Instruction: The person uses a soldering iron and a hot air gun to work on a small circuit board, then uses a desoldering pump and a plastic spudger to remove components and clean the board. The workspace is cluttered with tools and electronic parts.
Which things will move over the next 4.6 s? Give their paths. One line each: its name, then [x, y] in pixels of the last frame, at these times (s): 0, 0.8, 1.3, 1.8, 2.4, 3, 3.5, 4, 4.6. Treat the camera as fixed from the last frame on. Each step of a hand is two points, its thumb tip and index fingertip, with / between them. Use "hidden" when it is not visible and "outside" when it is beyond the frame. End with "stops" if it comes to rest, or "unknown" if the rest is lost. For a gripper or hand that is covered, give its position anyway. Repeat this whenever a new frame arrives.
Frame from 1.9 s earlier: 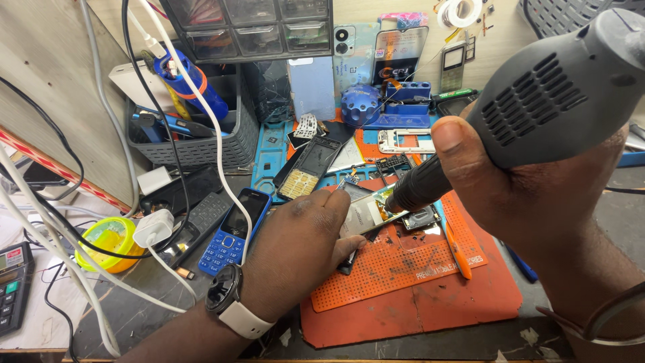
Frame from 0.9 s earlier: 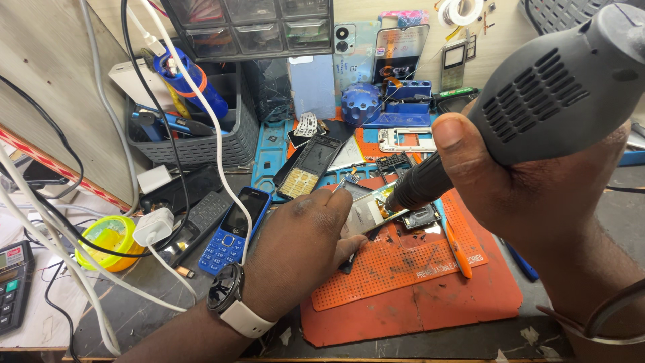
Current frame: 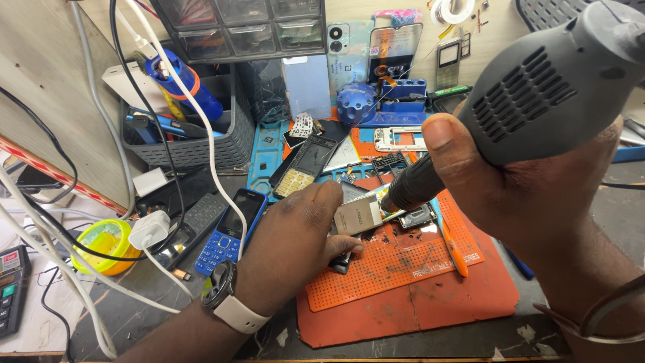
left hand: [359, 250]/[333, 206] [362, 252]/[330, 211] [362, 247]/[337, 198] [360, 248]/[342, 208] [358, 244]/[336, 215] [359, 245]/[334, 215] [359, 243]/[334, 211] [360, 242]/[335, 207] [352, 223]/[337, 210]
right hand: [432, 117]/[462, 143] [429, 114]/[459, 135] [433, 112]/[464, 140] [429, 116]/[460, 138] [426, 114]/[461, 141] [435, 120]/[465, 136] [441, 121]/[474, 129] [438, 116]/[479, 130] [434, 115]/[464, 142]

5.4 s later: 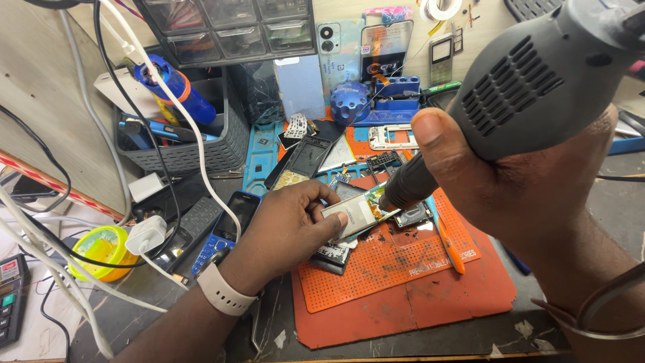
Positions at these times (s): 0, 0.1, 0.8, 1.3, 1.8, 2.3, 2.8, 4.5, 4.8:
grey soldering iron: [504, 102] [501, 103] [498, 104] [497, 104] [501, 100] [508, 98] outside hidden hidden
phone circuit board with screen: [362, 210] [361, 211] [361, 209] [360, 206] [360, 205] [360, 205] [357, 204] [351, 199] [348, 203]
left hand: [342, 220]/[335, 209] [342, 217]/[332, 212] [343, 216]/[327, 218] [344, 216]/[327, 218] [344, 217]/[326, 222] [344, 218]/[327, 221] [337, 216]/[316, 199] [347, 235]/[324, 192] [336, 232]/[319, 192]
right hand: [423, 112]/[448, 139] [421, 112]/[449, 141] [417, 114]/[446, 139] [419, 115]/[453, 139] [421, 113]/[455, 133] [430, 120]/[460, 131] outside unknown

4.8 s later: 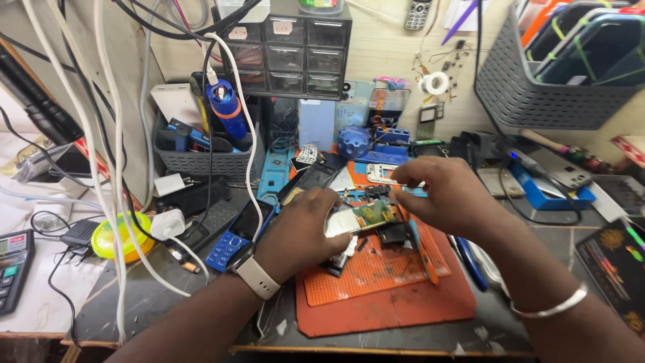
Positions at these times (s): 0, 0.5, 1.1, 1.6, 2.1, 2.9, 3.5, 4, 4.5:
left hand: [348, 239]/[336, 205] [348, 235]/[342, 208] [349, 212]/[342, 209] [350, 239]/[343, 207] [348, 237]/[341, 202] [353, 238]/[346, 198] [344, 234]/[344, 198] [347, 245]/[343, 196] [347, 250]/[343, 200]
right hand: [398, 197]/[400, 182] [398, 189]/[405, 179] [387, 209]/[394, 191] [420, 172]/[420, 138] [384, 235]/[388, 163] [390, 228]/[383, 171] [390, 226]/[372, 187] stops

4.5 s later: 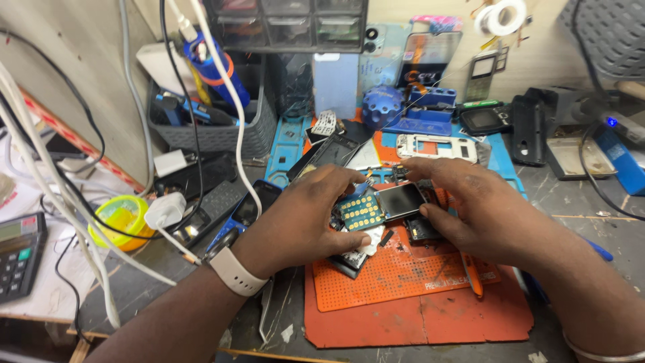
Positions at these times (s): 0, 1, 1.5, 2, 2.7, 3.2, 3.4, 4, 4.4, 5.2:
phone circuit board with screen: [381, 207] [371, 207] [398, 193] [398, 201] [387, 232] [383, 236] [383, 228] stops
silver precision screwdriver: hidden hidden hidden [480, 173] [492, 168] [493, 162] [476, 163] [453, 168] [447, 168] [457, 164]
left hand: [362, 245]/[360, 182] [371, 235]/[354, 184] [416, 202]/[394, 173] [402, 191]/[397, 172] [386, 185]/[371, 169] [410, 214]/[394, 192] [387, 184]/[389, 180] [372, 171]/[377, 170] [376, 172]/[375, 170] [385, 185]/[379, 177]
right hand: [424, 214]/[405, 165] [429, 191]/[420, 149] [477, 150]/[476, 129] [485, 190]/[489, 170] [489, 138]/[491, 114] [500, 119]/[493, 134] [505, 117]/[491, 136] [462, 149]/[464, 145] [438, 171]/[452, 152] [451, 165]/[461, 144]

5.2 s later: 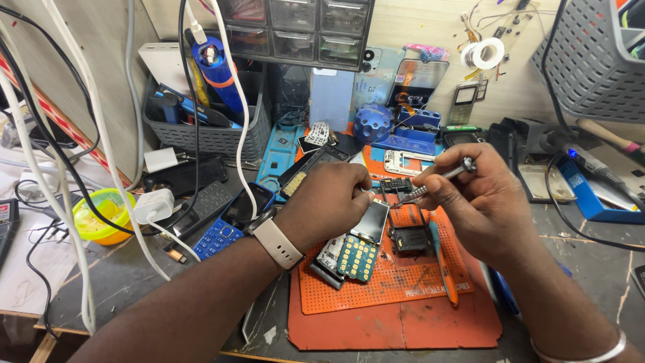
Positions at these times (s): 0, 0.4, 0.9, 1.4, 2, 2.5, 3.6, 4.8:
phone circuit board with screen: [364, 240] [364, 239] [364, 240] [367, 244] [368, 193] [360, 192] stops
silver precision screwdriver: [435, 183] [429, 191] [453, 180] [442, 184] [452, 173] [419, 201] [422, 194] [425, 196]
black phone inner frame: [406, 218] [406, 218] [421, 208] [415, 214] stops
orange and blue toothbrush: [437, 242] [437, 242] [456, 243] [465, 272] stops
left hand: [370, 198]/[364, 190] [375, 201]/[362, 195] [374, 201]/[365, 195] [383, 213]/[364, 189] [369, 159]/[366, 152] [365, 156]/[358, 149] [358, 166]/[356, 150] [363, 163]/[360, 146]
right hand: [430, 183]/[440, 166] [421, 189]/[425, 171] [440, 172]/[447, 165] [450, 169]/[451, 164] [433, 181]/[436, 177] [406, 208]/[406, 212] [405, 208]/[397, 206] [410, 207]/[399, 200]

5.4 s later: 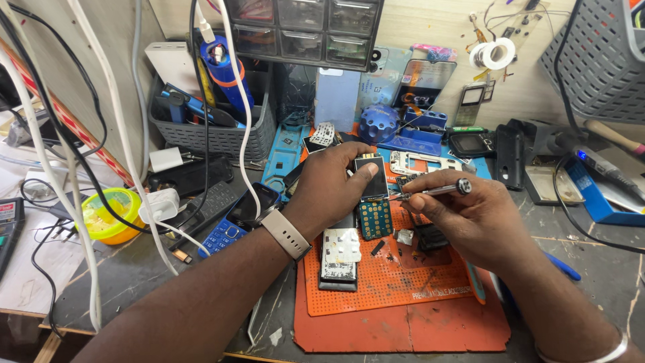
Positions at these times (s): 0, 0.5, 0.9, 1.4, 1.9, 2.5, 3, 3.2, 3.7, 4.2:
silver precision screwdriver: [428, 193] [426, 201] [424, 199] [424, 204] [425, 203] [424, 198] [432, 212] [434, 217] [436, 213] [436, 219]
right hand: [420, 204]/[412, 193] [410, 212]/[401, 202] [408, 211]/[398, 202] [407, 215]/[398, 205] [410, 216]/[405, 202] [408, 212]/[404, 200] [407, 223]/[403, 211] [410, 230]/[408, 218] [415, 227]/[411, 216] [414, 233]/[412, 225]

